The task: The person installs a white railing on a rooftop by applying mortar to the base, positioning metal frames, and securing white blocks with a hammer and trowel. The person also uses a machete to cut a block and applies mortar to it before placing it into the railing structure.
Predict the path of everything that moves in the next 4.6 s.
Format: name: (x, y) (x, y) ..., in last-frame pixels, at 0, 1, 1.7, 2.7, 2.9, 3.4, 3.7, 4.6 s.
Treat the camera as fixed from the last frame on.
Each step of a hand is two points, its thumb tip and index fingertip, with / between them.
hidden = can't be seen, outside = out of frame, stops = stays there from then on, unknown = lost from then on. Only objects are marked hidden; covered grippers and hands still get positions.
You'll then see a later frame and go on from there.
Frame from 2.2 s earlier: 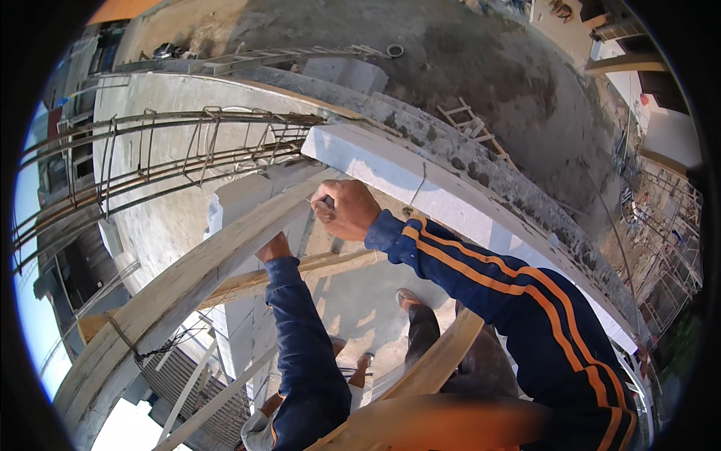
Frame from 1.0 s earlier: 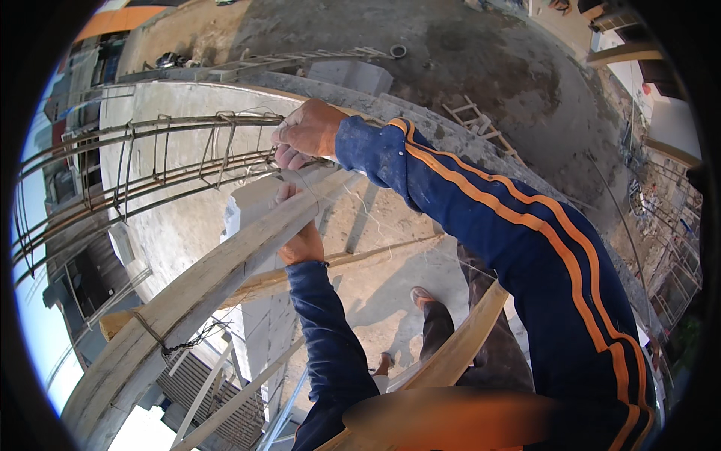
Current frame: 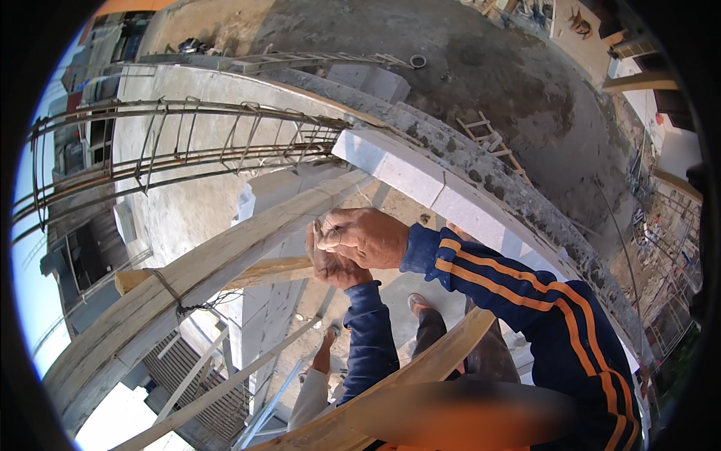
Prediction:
thin white string: (317, 235) (380, 213) hidden hidden hidden hidden hidden hidden
left hand: (325, 240)/(319, 225) (308, 229)/(309, 221) (395, 184)/(371, 153) (566, 348)/(567, 338) (547, 355)/(549, 350) (573, 380)/(571, 374) (579, 387)/(576, 380) (579, 348)/(584, 333)
right hand: (335, 244)/(325, 237) (384, 185)/(374, 175) (479, 398)/(481, 391) (460, 420)/(459, 418) (471, 413)/(471, 412) (510, 437)/(508, 433) (538, 445)/(536, 442) (567, 371)/(565, 368)

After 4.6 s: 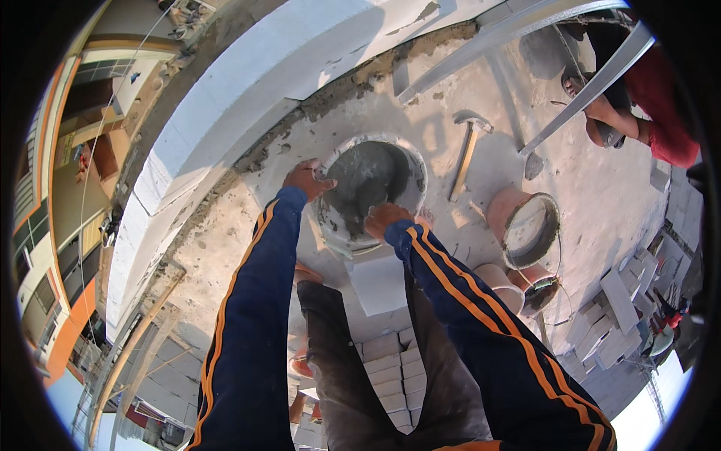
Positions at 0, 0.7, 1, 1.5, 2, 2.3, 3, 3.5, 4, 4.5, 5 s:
mortar bucket with whitish crusted rim: (370, 189) (353, 318) (367, 436) outside outside (568, 295) (472, 259) (452, 275) (456, 259) stops
steel mortar trowel: (371, 197) (367, 326) (335, 447) outside outside (554, 307) (469, 273) (449, 289) (437, 257) (437, 258) (458, 257)
left hand: (333, 182)/(314, 159) (313, 342)/(295, 329) (309, 435)/(290, 427) outside outside (430, 335)/(378, 265) (434, 240)/(439, 208) (435, 259)/(440, 238) (411, 210)/(395, 199) (353, 188)/(348, 182) (345, 212)/(343, 197)
right hand: (375, 228)/(376, 222) (394, 359)/(403, 331) (363, 441)/(365, 426) outside (478, 450)/(473, 435) (513, 370)/(517, 347) (435, 317)/(443, 313) (425, 310)/(430, 311) (414, 273)/(415, 276) (414, 273)/(416, 274) (432, 273)/(431, 273)

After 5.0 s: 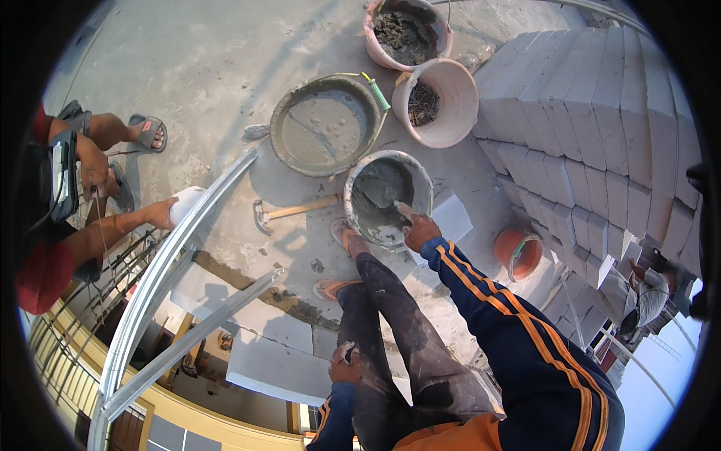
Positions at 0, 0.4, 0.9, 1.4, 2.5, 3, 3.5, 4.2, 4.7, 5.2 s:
steel mortar trowel: (385, 198) (385, 192) (411, 196) (444, 104) (416, 47) (350, 54) (156, 233) (175, 250) (168, 247) (174, 246)
left hand: (356, 351)/(351, 345) (361, 350)/(352, 345) (352, 345)/(344, 338) (343, 345)/(332, 339) (329, 333)/(317, 327) (336, 324)/(323, 318) (339, 323)/(331, 320) (333, 321)/(324, 322) stops
right hand: (404, 231)/(409, 218) (408, 208)/(412, 208) (427, 235)/(428, 220) (462, 137)/(466, 129) (435, 56)/(433, 57) (405, 60)/(404, 58) (166, 204)/(163, 201) (188, 233)/(183, 236) (186, 227)/(178, 232) (188, 223)/(184, 225)

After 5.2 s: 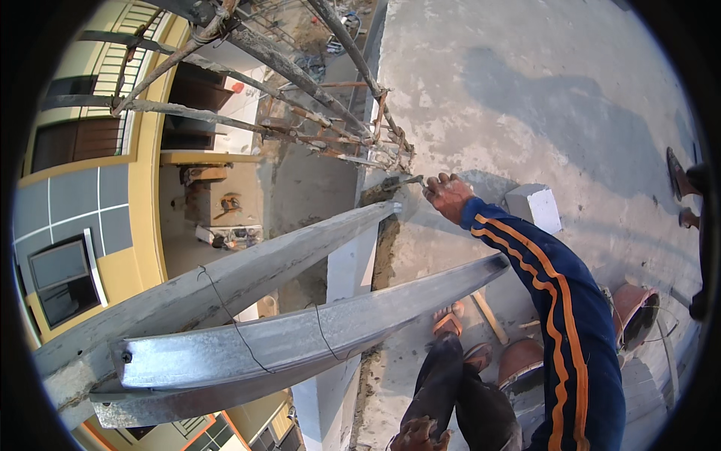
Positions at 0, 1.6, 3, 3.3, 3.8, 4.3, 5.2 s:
steel mortar trowel: (394, 184) (390, 188) (394, 188) (467, 194) (633, 349) (621, 315) (488, 228)
left hand: (445, 434)/(433, 423) (442, 434)/(431, 424) (446, 432)/(433, 423) (441, 432)/(430, 417) (422, 430)/(416, 418) (427, 430)/(420, 421) (442, 435)/(430, 425)
right hand: (438, 201)/(429, 192) (438, 202)/(434, 198) (432, 208)/(423, 197) (519, 240)/(517, 219) (632, 373)/(634, 373) (623, 336)/(624, 336) (561, 274)/(550, 253)

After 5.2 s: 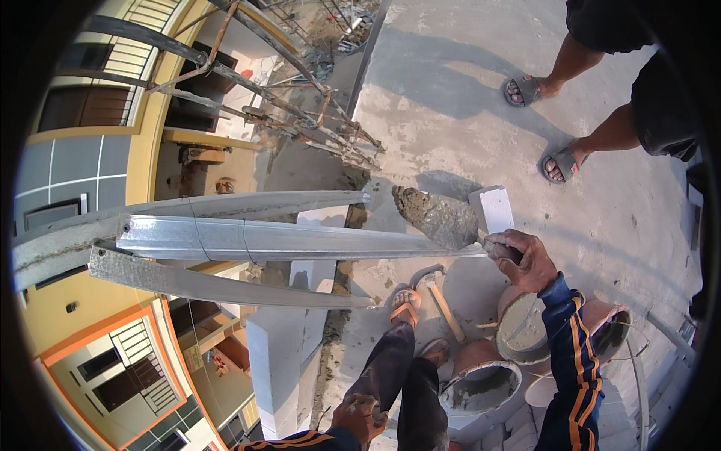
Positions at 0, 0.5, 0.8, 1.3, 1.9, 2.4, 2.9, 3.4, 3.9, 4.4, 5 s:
steel mortar trowel: (442, 220) (360, 177) (359, 176) (347, 179) (575, 280) (619, 336) (606, 348) (606, 348) (606, 348) (606, 348) hidden
tape measure: hidden hidden hidden hidden hidden hidden hidden hidden (661, 374) outside hidden
left hand: (384, 416)/(373, 405) (385, 412)/(373, 403) (390, 415)/(379, 404) (387, 414)/(375, 403) (376, 407)/(370, 400) (386, 398)/(379, 384) (389, 393)/(384, 382) (359, 449)/(360, 437) outside/(395, 443) outside (156, 386)/(151, 378)
right hand: (504, 266)/(494, 245) (389, 189)/(380, 181) (387, 196)/(379, 189) (366, 197)/(366, 188) (550, 344)/(569, 333) (612, 326)/(613, 322) unknown

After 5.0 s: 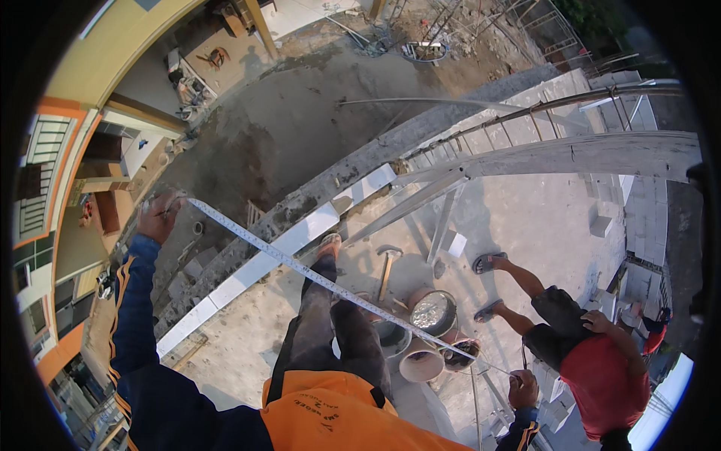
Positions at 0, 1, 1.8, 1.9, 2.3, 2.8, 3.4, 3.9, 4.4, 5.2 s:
tape measure: (519, 381) (464, 263) (466, 311) (461, 312) (457, 313) (460, 309) (452, 308) (446, 305) (447, 354) outside
left hand: (180, 204)/(175, 193) (331, 210)/(331, 209) (328, 208)/(328, 207) (329, 209)/(328, 208) (328, 209)/(327, 209) (328, 206)/(327, 206) (328, 208)/(327, 208) (329, 206)/(326, 208) (249, 172)/(249, 167) (239, 168)/(246, 154)
right hand: (513, 378)/(514, 374) (439, 173)/(447, 174) (444, 190)/(455, 195) (443, 190)/(453, 196) (446, 192)/(451, 197) (450, 194)/(454, 199) (442, 192)/(449, 197) (438, 193)/(446, 198) (447, 294)/(437, 296) outside/(414, 440)

